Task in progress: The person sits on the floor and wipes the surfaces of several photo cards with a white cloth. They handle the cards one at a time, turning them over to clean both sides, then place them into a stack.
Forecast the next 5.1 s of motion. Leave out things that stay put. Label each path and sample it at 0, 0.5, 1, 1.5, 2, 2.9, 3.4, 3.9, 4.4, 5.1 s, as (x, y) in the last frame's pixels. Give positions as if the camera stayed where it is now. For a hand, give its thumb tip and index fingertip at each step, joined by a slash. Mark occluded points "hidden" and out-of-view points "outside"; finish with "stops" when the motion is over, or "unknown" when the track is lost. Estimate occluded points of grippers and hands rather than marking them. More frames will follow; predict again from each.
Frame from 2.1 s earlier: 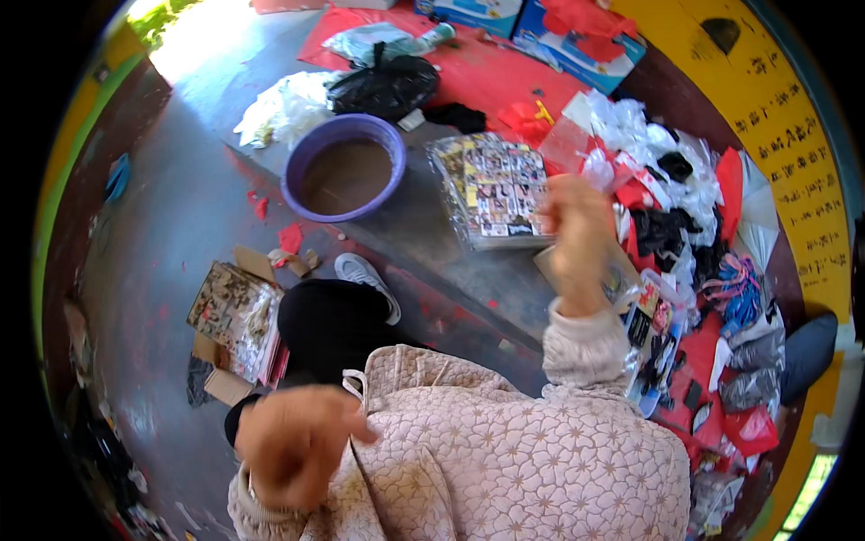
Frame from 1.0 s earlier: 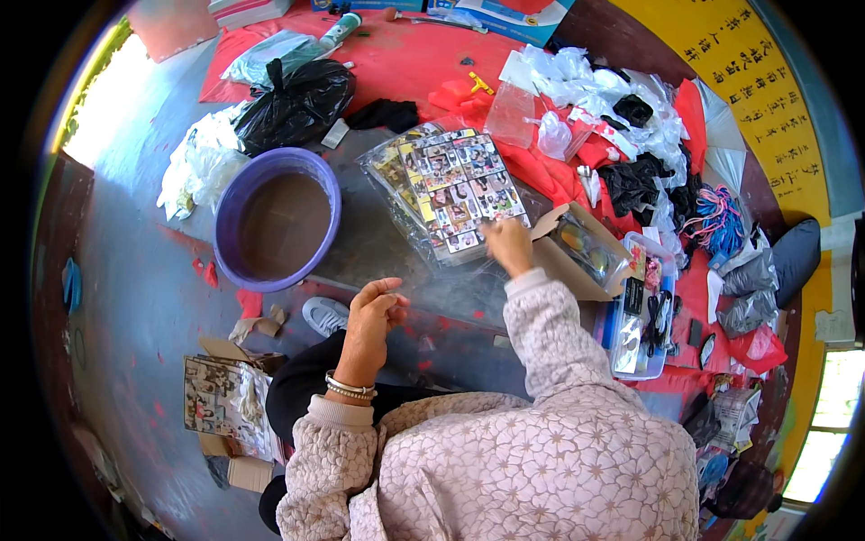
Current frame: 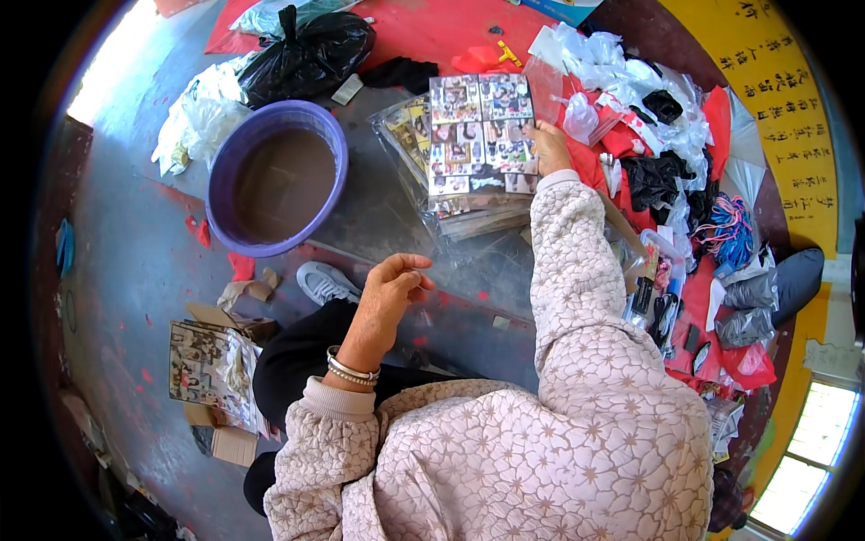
bunch of sleeved photo card sheets: (481, 139) (466, 161) (462, 157) (494, 101) (455, 136) (377, 331) (302, 437) (326, 494) (353, 488) (332, 453)
left hand: (417, 274)/(431, 267) (419, 274)/(433, 269) (420, 275)/(435, 272) (423, 276)/(435, 271) (421, 275)/(433, 269) (351, 301)/(342, 262) (273, 426)/(249, 379) (302, 473)/(271, 415) (293, 446)/(282, 401) (284, 424)/(258, 386)
right hand: (522, 127)/(521, 130) (505, 155)/(519, 150) (503, 150)/(514, 146) (524, 89)/(521, 79) (482, 120)/(478, 112) (444, 224)/(429, 197) (253, 232)/(240, 132) (203, 311)/(167, 238) (293, 272)/(282, 206) (352, 282)/(365, 186)

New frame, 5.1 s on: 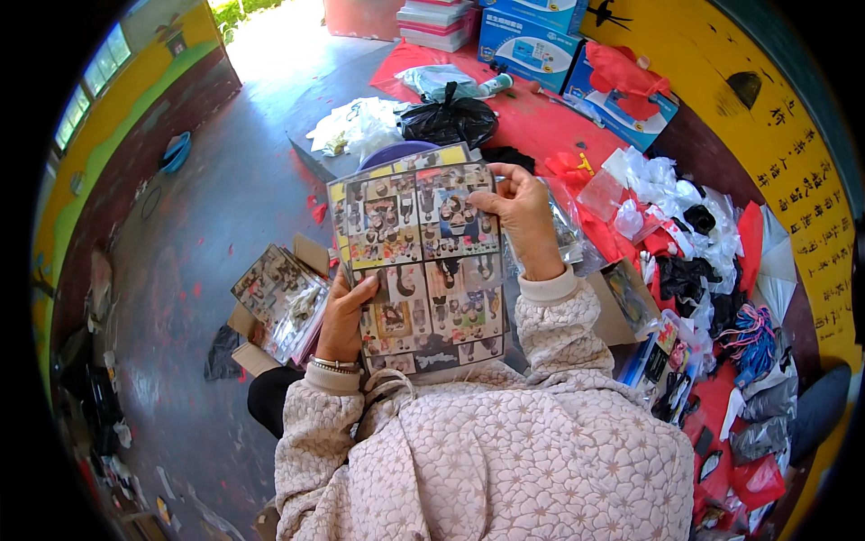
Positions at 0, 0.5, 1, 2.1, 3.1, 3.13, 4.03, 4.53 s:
bunch of sleeved photo card sheets: (423, 264) (435, 259) (413, 259) (417, 262) (395, 248) (394, 251) (431, 248) (425, 265)
left hand: (376, 279)/(371, 255) (345, 260)/(375, 249) (348, 271)/(375, 259) (339, 265)/(369, 256) (357, 284)/(350, 264) (356, 285)/(349, 265) (342, 270)/(365, 262) (346, 265)/(375, 256)
right hand: (474, 198)/(492, 168) (494, 181)/(497, 171) (460, 181)/(473, 156) (447, 175)/(442, 156) (439, 190)/(433, 157) (439, 197)/(432, 166) (509, 179)/(498, 164) (460, 203)/(450, 190)

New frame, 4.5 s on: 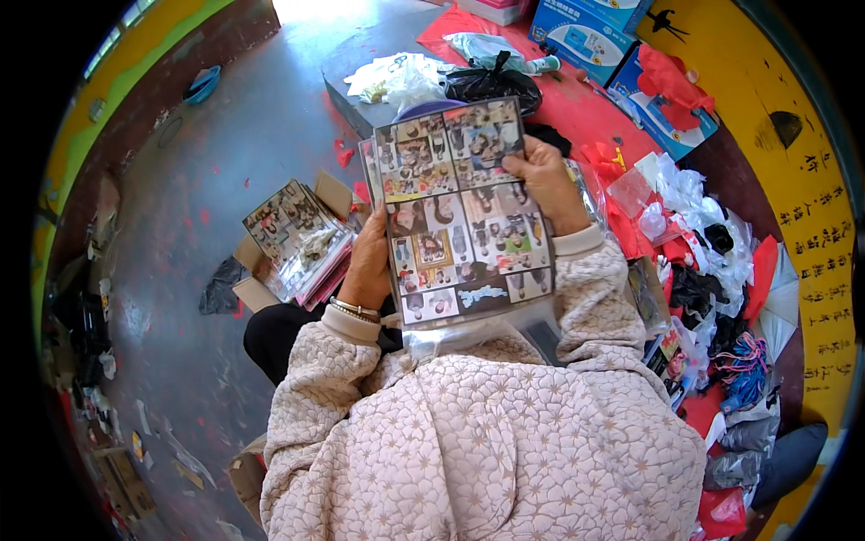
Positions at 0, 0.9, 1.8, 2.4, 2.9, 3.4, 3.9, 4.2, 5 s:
bunch of sleeved photo card sheets: (461, 216) (429, 210) (346, 149) (393, 171) (380, 198) (375, 214) (404, 238) (401, 202) (428, 272)
left hand: (379, 203)/(410, 199) (356, 198)/(363, 190) (286, 175)/(292, 162) (249, 279)/(281, 233) (255, 261)/(245, 240) (298, 259)/(284, 234) (344, 299)/(330, 264) (361, 280)/(354, 250) (339, 311)/(341, 279)
right hand: (507, 162)/(498, 147) (504, 144)/(488, 151) (446, 184)/(414, 150) (495, 177)/(489, 128) (504, 195)/(510, 137) (488, 186)/(483, 166) (498, 218)/(489, 189) (494, 200)/(487, 182) (533, 237)/(521, 213)

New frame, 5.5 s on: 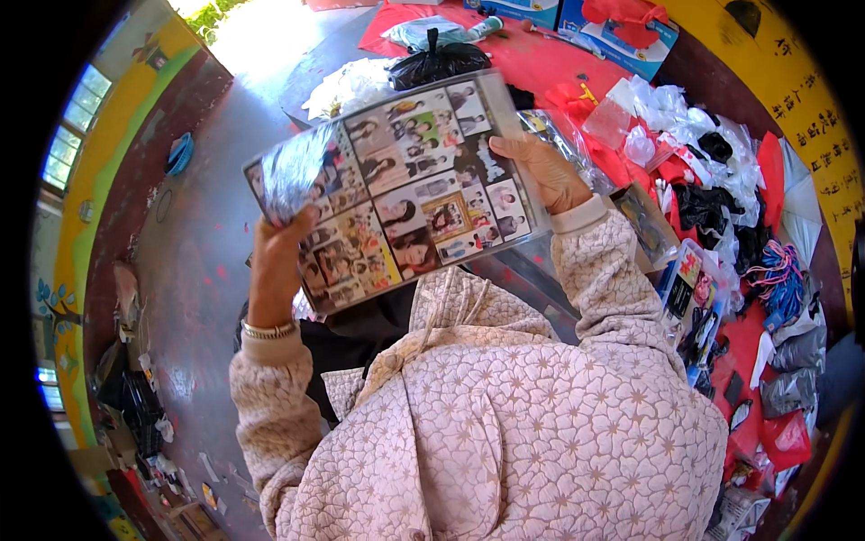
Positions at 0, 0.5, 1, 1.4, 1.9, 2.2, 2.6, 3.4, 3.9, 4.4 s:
bunch of sleeved photo card sheets: (392, 189) (486, 212) (605, 257) (581, 273) (575, 270) (583, 247) (587, 214) (569, 225) (590, 223) (592, 215)
clear plastic bag of stacked photo cards: (557, 146) (557, 146) (557, 146) (557, 146) (536, 153) (535, 152) (531, 146) (535, 144) (533, 151) (533, 151)
left hand: (319, 215)/(322, 202) (434, 165)/(431, 162) (505, 209)/(510, 204) (530, 244)/(545, 226) (530, 224)/(530, 209) (525, 212)/(531, 187) (497, 205)/(506, 184) (499, 207)/(517, 184) (491, 212)/(498, 208) (492, 217)/(511, 203)
right hand: (490, 151)/(471, 141) (548, 231)/(539, 214) (638, 276)/(634, 264) (618, 275)/(617, 261) (618, 273)/(617, 268) (631, 267)/(627, 257) (616, 247)/(622, 236) (595, 252)/(601, 242) (608, 254)/(611, 247) (607, 253)/(610, 247)

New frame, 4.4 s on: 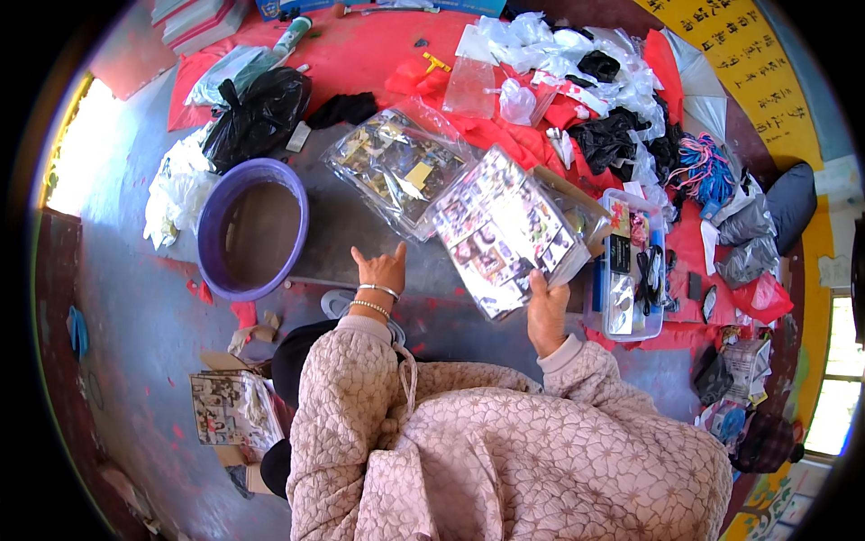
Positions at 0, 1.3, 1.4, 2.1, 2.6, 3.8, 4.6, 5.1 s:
bunch of sleeved photo card sheets: (503, 233) (455, 228) (456, 225) (419, 202) (405, 171) (396, 170) (400, 173) (389, 173)
left hand: (388, 272)/(399, 243) (381, 276)/(393, 232) (382, 277)/(394, 235) (389, 275)/(403, 236) (393, 272)/(410, 237) (398, 284)/(400, 278) (401, 286)/(403, 280) (395, 281)/(392, 248)
right hand: (538, 273)/(537, 261) (493, 257)/(494, 249) (493, 255)/(493, 247) (451, 237)/(452, 232) (439, 191)/(441, 180) (442, 187)/(447, 198) (434, 211)/(439, 224) (406, 229)/(403, 244)

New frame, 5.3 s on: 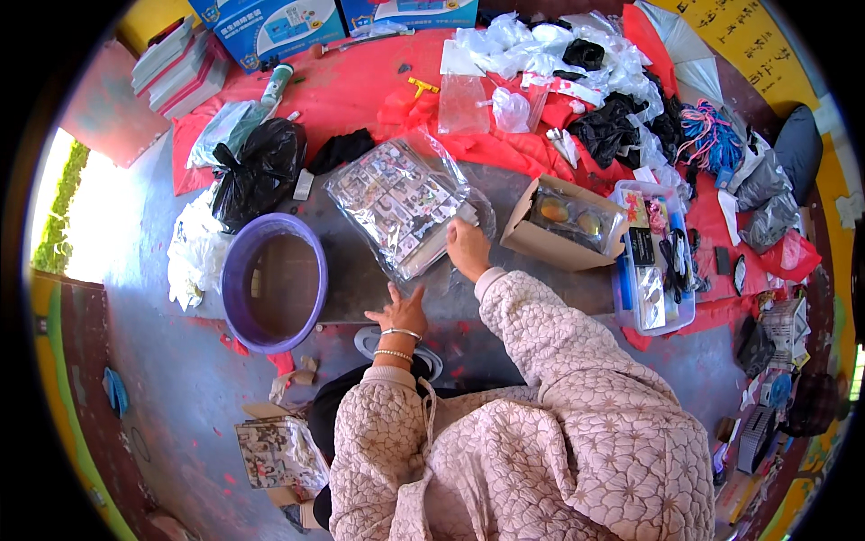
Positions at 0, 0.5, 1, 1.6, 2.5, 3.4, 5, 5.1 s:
bunch of sleeved photo card sheets: (400, 206) (396, 202) (404, 202) (413, 201) (417, 203) (417, 203) hidden hidden
small open cardboard box with sunglasses: (565, 223) (565, 223) (565, 223) (565, 223) (565, 223) (582, 199) hidden hidden
left hand: (418, 317)/(417, 286) (404, 278)/(381, 271) (423, 271)/(409, 248) (429, 273)/(426, 256) (412, 289)/(409, 293) (322, 420)/(329, 400) outside outside
right hand: (449, 234)/(457, 231) (459, 212)/(473, 194) (462, 226)/(473, 215) (470, 233)/(482, 218) (476, 245)/(490, 221) (535, 233)/(536, 237) (231, 454)/(247, 444) (230, 475)/(239, 461)

